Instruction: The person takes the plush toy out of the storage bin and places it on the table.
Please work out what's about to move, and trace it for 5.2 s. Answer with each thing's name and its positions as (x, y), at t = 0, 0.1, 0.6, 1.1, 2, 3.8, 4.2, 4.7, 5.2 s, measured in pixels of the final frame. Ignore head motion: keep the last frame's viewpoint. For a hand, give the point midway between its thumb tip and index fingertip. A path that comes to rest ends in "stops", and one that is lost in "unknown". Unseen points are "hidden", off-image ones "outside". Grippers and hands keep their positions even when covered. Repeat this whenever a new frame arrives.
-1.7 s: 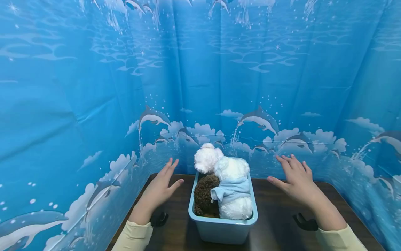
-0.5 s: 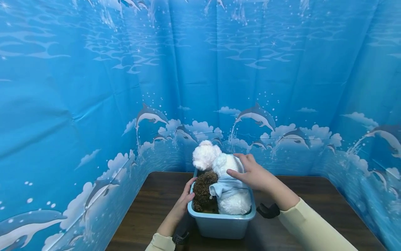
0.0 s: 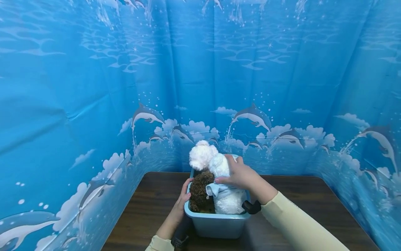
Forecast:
white teddy bear in blue hoodie: (227, 186) (228, 187) (227, 186) (228, 185) (237, 186) hidden (262, 183) (259, 182) (252, 179)
right hand: (215, 167) (214, 166) (213, 167) (214, 163) (229, 166) unknown

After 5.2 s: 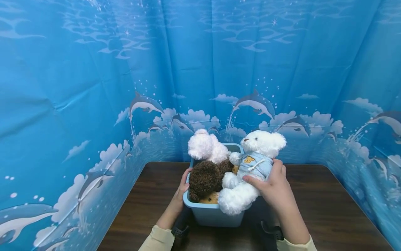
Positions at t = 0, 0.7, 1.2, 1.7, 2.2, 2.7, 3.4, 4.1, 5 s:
white teddy bear in blue hoodie: (253, 170) (269, 162) (335, 151) (353, 156) (353, 161) (341, 170) (333, 175) (328, 173) (328, 169)
right hand: (257, 167) (276, 159) (339, 154) (359, 159) (356, 165) (344, 175) (334, 183) (327, 185) (332, 182)

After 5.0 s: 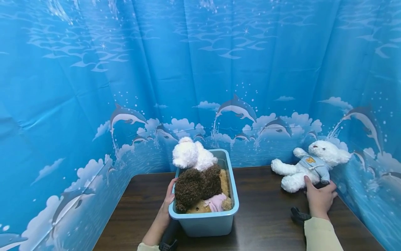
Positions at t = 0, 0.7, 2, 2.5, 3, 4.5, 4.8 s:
right hand: (316, 179) (327, 181) (256, 130) (200, 137) (173, 161) (190, 184) (193, 186)

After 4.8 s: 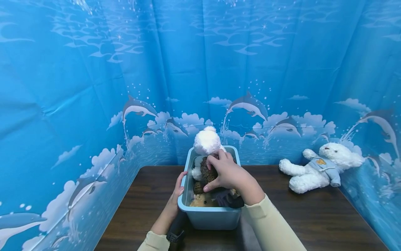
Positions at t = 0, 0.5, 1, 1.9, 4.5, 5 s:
dark brown teddy bear: (208, 175) (212, 174) (218, 177) (219, 176) (303, 172) (326, 187)
right hand: (203, 180) (209, 170) (219, 170) (222, 163) (336, 169) (354, 176)

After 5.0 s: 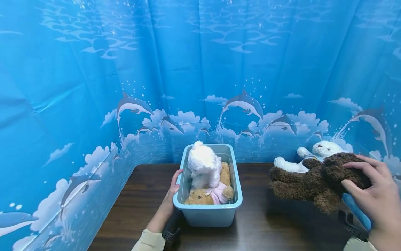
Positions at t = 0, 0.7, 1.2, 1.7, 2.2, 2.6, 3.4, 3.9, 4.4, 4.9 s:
dark brown teddy bear: (319, 183) (329, 195) (331, 203) (333, 205) (337, 200) (338, 201) (340, 201) (343, 203) stops
right hand: (345, 172) (355, 184) (352, 188) (361, 191) (369, 192) (373, 192) (379, 183) (333, 159) (285, 140) (236, 128)

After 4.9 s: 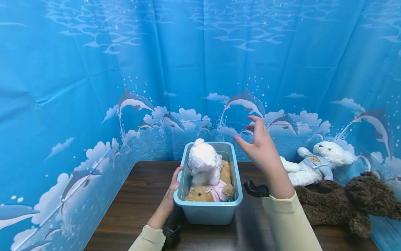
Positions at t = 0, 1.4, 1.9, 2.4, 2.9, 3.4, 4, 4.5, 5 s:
small pinkish-white teddy bear: (205, 162) (201, 164) (200, 164) (203, 162) (203, 161) (202, 161) (203, 161) (207, 152) (227, 135)
right hand: (238, 126) (186, 152) (189, 164) (196, 158) (196, 157) (196, 156) (196, 153) (201, 143) (232, 125)

